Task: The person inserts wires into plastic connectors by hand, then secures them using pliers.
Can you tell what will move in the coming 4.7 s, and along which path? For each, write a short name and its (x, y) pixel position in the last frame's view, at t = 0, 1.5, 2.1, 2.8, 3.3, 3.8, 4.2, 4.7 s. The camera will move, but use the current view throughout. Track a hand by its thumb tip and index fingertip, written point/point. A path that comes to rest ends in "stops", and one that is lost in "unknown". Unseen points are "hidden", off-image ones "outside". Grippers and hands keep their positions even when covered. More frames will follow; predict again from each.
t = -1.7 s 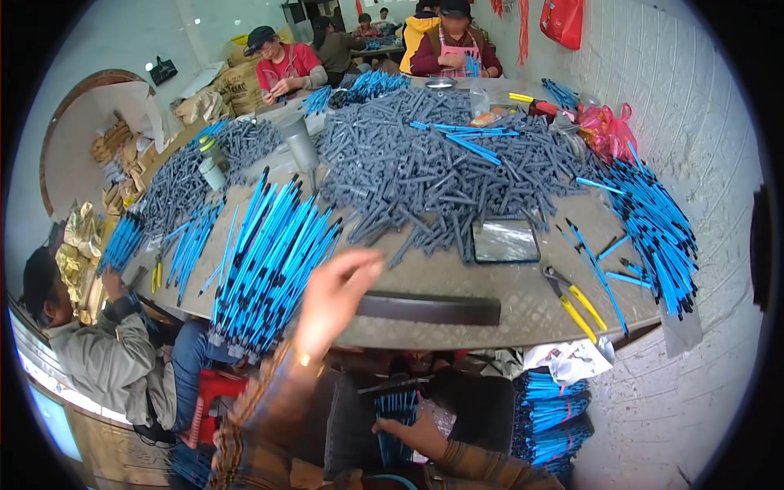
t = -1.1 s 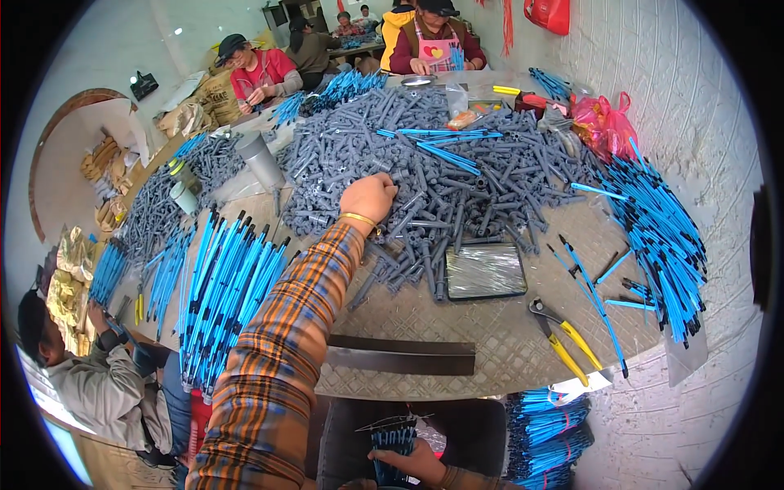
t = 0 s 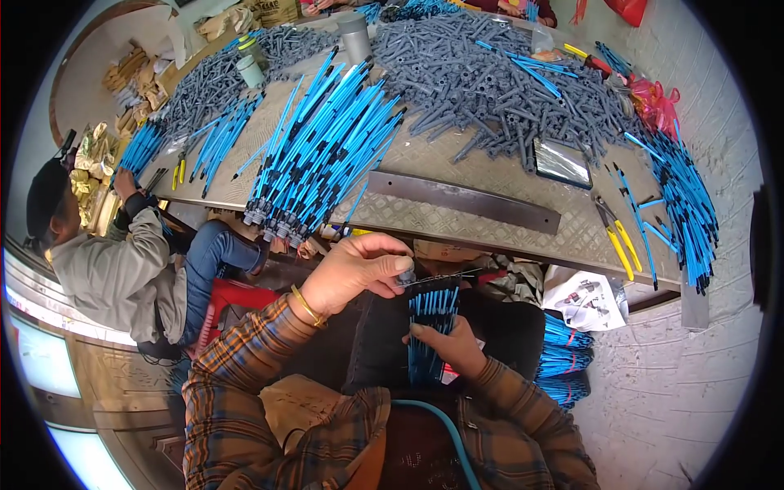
grey plastic connector: (404, 273) (415, 280) (417, 277) (416, 294) (408, 284) (416, 284) (415, 285) (424, 287)
left hand: (403, 259)/(408, 254) (414, 299)/(424, 269) (416, 298)/(425, 267) (408, 313)/(418, 285) (410, 312)/(417, 283) (413, 306)/(427, 281) (418, 306)/(430, 280) (422, 308)/(439, 290)
right hand: (416, 328)/(411, 324) (423, 321)/(415, 330) (421, 320)/(410, 326) (418, 333)/(403, 344) (411, 327)/(403, 336) (432, 331)/(428, 316) (426, 331)/(429, 327) (437, 330)/(420, 330)

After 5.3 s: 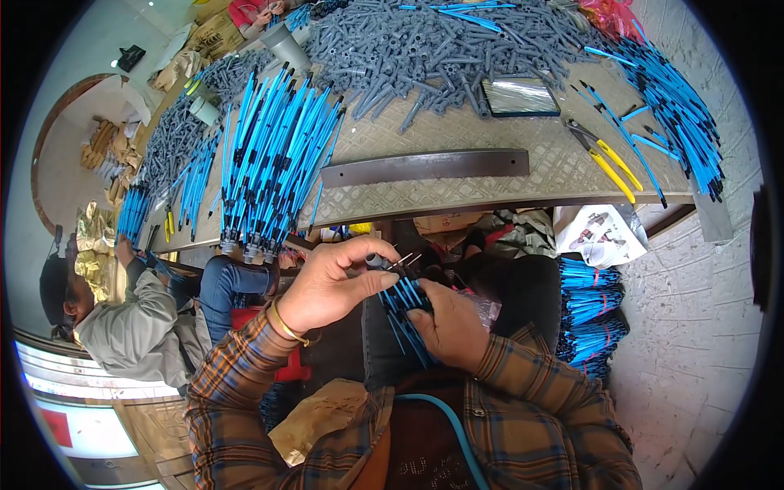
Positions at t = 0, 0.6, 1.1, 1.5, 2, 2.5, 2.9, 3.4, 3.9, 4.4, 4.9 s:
bundle of blue ribs on a wire: (407, 314) (411, 309) (412, 310) (411, 309) (417, 322) (427, 305) (441, 306) (455, 330) hidden hidden hidden
grey plastic connector: (377, 263) (380, 254) (384, 254) (377, 251) (376, 264) (396, 260) (404, 268) (435, 299) (441, 312) (448, 327) (444, 316)
yellow-handled pliers: (600, 156) (600, 156) (600, 156) (600, 156) (600, 156) (600, 156) (600, 156) (604, 153) (501, 281) (500, 301) (510, 319)
left hand: (387, 283)/(396, 260) (394, 271)/(403, 246) (403, 260)/(401, 254) (386, 254)/(401, 253) (397, 270)/(398, 262) (427, 253)/(417, 250) (427, 267)/(420, 263) (457, 303)/(450, 297) (462, 323)/(455, 308) (467, 337)/(465, 320) (461, 328)/(455, 313)
right hand: (412, 307)/(418, 291) (412, 297)/(423, 301) (412, 301)/(426, 294) (412, 295)/(420, 289) (408, 302)/(416, 294) (429, 296)/(439, 284) (470, 289)/(476, 277) (610, 177)/(615, 178) (534, 277)/(523, 263) (538, 284)/(528, 276) (537, 352)/(521, 333)

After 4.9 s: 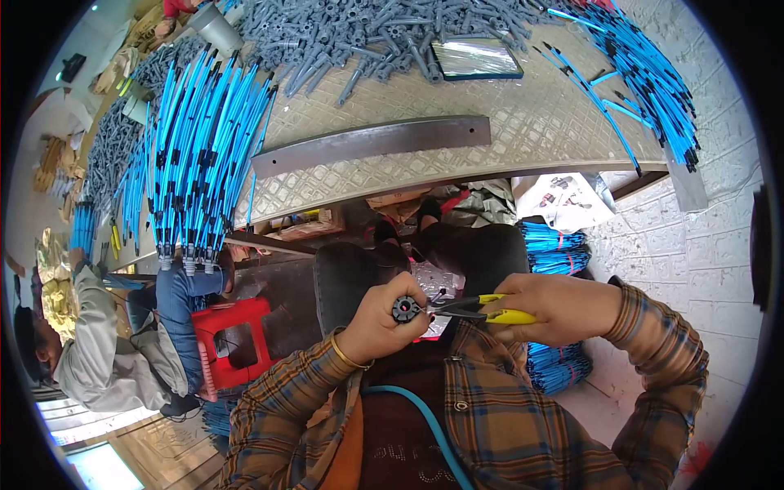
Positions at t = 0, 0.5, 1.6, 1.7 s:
grey plastic connector: (405, 309) (397, 329) (379, 297) (382, 300)
yellow-handled pliers: (480, 309) (473, 352) (452, 304) (456, 311)
left hand: (426, 319)/(417, 304) (422, 357)/(418, 321) (420, 336)/(414, 297) (421, 335)/(415, 298)
right hand: (513, 342)/(493, 322) (496, 364)/(469, 380) (495, 354)/(471, 318) (496, 352)/(473, 321)

